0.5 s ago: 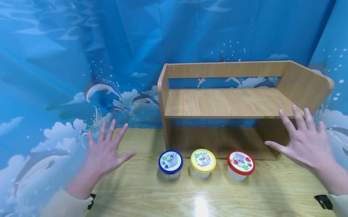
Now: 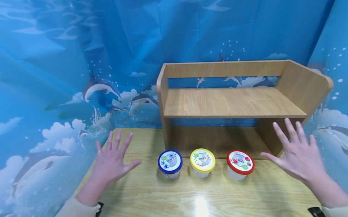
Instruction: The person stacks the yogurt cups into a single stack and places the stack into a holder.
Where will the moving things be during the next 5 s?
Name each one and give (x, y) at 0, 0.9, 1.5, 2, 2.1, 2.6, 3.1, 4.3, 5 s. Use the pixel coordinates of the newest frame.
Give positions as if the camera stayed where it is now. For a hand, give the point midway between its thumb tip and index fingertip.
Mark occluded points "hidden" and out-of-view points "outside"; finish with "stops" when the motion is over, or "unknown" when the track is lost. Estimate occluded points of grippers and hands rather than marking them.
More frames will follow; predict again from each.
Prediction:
left hand: (136, 147) (150, 157) (160, 161) (164, 162) (165, 162) (167, 162) (167, 163) (168, 163) (170, 157)
right hand: (268, 140) (251, 154) (244, 159) (245, 162) (244, 162) stops

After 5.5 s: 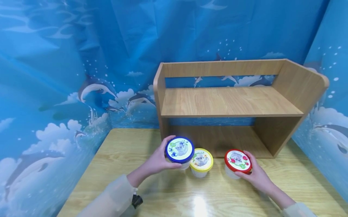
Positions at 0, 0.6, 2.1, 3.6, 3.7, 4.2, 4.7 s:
yogurt cup with blue lid: (181, 153) (200, 148) (236, 146) (243, 152) stops
left hand: (178, 150) (199, 144) (235, 140) (241, 147) (240, 147) (225, 145) (209, 146)

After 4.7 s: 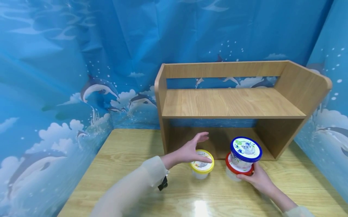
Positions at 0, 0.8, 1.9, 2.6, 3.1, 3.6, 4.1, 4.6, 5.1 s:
yogurt cup with yellow lid: (202, 165) (202, 165) (201, 164) (203, 160) (204, 148) (212, 139) (228, 132) (243, 132) (252, 137)
left hand: (210, 147) (198, 155) (200, 162) (201, 157) (201, 145) (209, 133) (225, 126) (240, 126) (249, 130)

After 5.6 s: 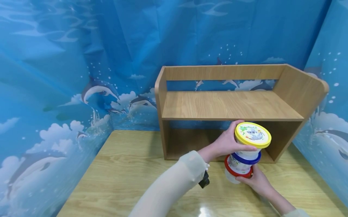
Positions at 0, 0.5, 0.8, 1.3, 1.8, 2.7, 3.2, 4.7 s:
left hand: (249, 133) (240, 135) (229, 138) (207, 131) (182, 104) (157, 87) (160, 89) (160, 90)

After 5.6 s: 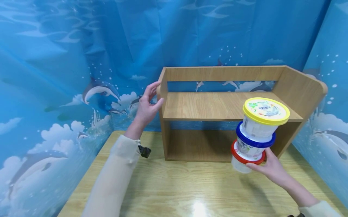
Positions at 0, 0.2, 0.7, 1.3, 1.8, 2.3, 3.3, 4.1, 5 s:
yogurt cup with blue lid: (253, 144) (256, 139) (261, 125) (266, 109) (267, 94) (261, 83) (244, 78) (242, 76) (242, 76)
yogurt cup with yellow lid: (264, 119) (268, 113) (275, 95) (282, 74) (283, 58) (274, 49) (252, 48) stops
yogurt cup with red lid: (246, 160) (247, 154) (251, 145) (256, 131) (257, 118) (251, 108) (237, 100) stops
right hand: (250, 152) (251, 148) (256, 134) (260, 122) (259, 107) (254, 95) (239, 88) (238, 86) (264, 95)

